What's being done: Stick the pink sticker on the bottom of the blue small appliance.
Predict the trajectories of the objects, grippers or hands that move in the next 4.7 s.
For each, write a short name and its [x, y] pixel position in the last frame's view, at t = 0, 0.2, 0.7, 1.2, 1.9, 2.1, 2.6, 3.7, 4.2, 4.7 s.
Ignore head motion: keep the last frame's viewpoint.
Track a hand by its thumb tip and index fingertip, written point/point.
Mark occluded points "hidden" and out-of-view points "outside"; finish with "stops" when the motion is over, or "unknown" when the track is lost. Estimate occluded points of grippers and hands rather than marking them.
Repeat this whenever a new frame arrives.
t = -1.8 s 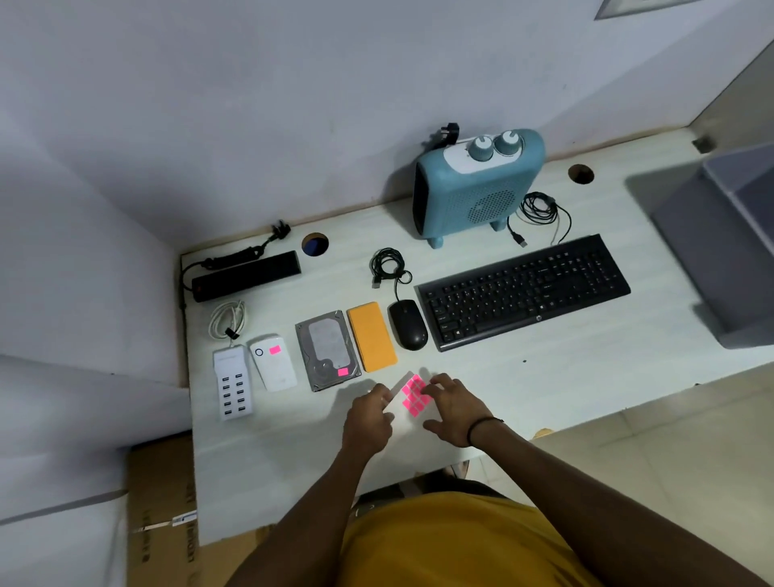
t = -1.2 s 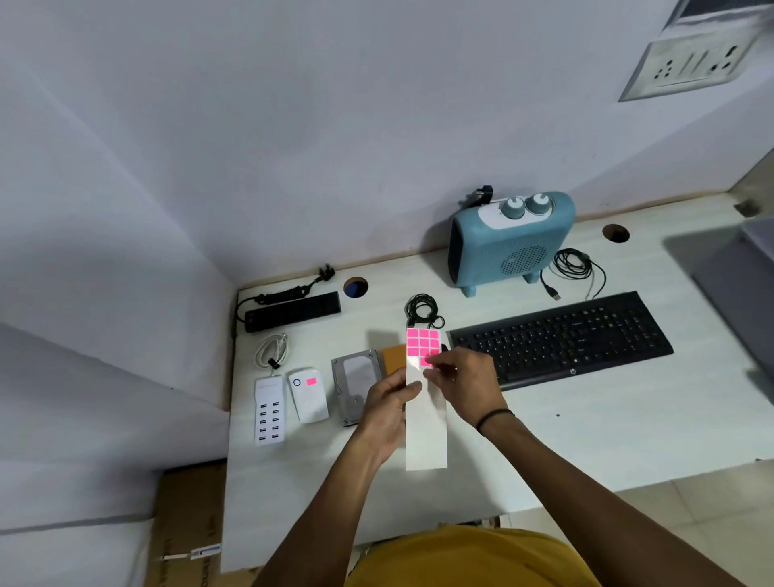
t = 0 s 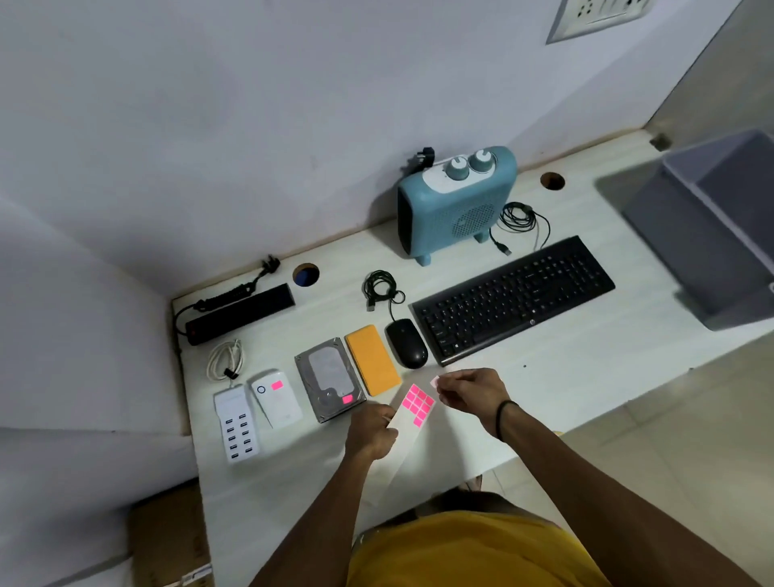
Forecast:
blue fan heater: [456, 203] [456, 203] [456, 203] [456, 203] [463, 201] [465, 202] [474, 150] [538, 59] [537, 107] [469, 133]
single pink sticker: [435, 382] [436, 384] [458, 265] [486, 203] [476, 212] [481, 216] [569, 164] outside outside outside
left hand: [391, 435]/[398, 428] [392, 429]/[388, 413] [434, 257]/[429, 248] [485, 179]/[465, 143] [497, 196]/[472, 165] [500, 201]/[473, 165] [474, 168]/[459, 123] [473, 128]/[400, 49] [476, 155]/[417, 25] [473, 188]/[380, 110]
right hand: [434, 385]/[437, 387] [435, 386]/[438, 388] [457, 267]/[458, 272] [489, 206]/[488, 208] [477, 216]/[477, 211] [484, 218]/[481, 216] [560, 166]/[561, 160] outside outside outside

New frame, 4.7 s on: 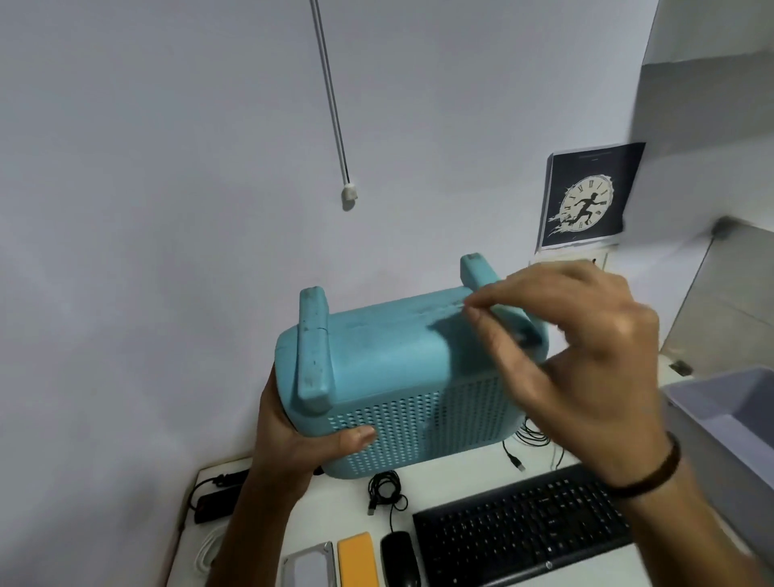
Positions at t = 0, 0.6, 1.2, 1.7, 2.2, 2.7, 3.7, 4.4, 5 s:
blue fan heater: [409, 378] [404, 387] [408, 397] [418, 390] [408, 384] [429, 388] [408, 368] [383, 476] [356, 465]
single pink sticker: [467, 306] [350, 372] [376, 372] [363, 359] [342, 362] [386, 306] hidden hidden hidden
left hand: [369, 430]/[340, 363] [356, 456]/[318, 373] [373, 456]/[328, 367] [360, 443]/[329, 369] [340, 364]/[314, 345] [345, 369]/[336, 330] [400, 345]/[381, 328] [402, 391]/[405, 350] [387, 429]/[396, 393]
right hand: [477, 310]/[475, 305] [380, 380]/[364, 366] [409, 424]/[390, 398] [469, 435]/[475, 333] [441, 430]/[469, 322] [463, 366]/[457, 343] [456, 383]/[441, 383] [433, 392]/[414, 432] unknown

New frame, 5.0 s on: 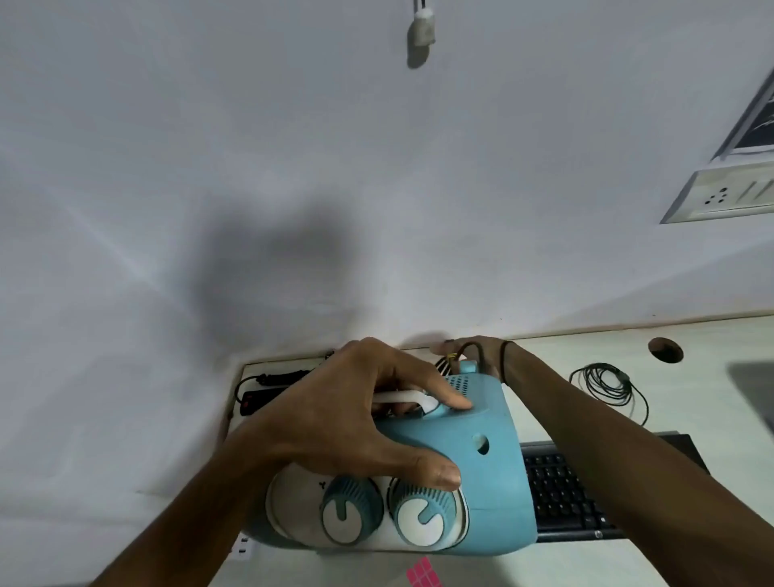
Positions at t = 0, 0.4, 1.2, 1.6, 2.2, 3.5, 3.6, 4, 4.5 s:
blue fan heater: [399, 472] [401, 478] [423, 359] [434, 359] [432, 357] [445, 362] stops
left hand: [453, 466]/[470, 399] [434, 438]/[455, 396] [455, 326]/[449, 325] [446, 315]/[452, 315] [455, 318]/[452, 319] [409, 391]/[414, 326] [409, 389]/[412, 325] [413, 396]/[409, 324] [413, 497]/[396, 444]

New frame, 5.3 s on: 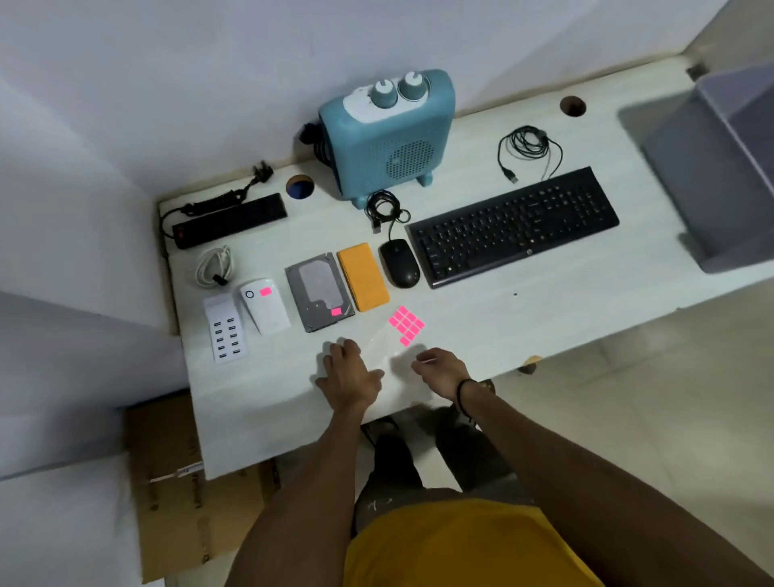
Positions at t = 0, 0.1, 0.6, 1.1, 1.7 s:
sheet of pink stickers: [383, 346] [382, 345] [379, 348] [504, 329] outside
left hand: [380, 373]/[350, 350] [380, 373]/[352, 352] [388, 382]/[362, 370] [546, 350]/[521, 330] outside
right hand: [413, 365]/[417, 362] [421, 371]/[424, 369] [470, 379]/[474, 386] [529, 333]/[523, 341] outside

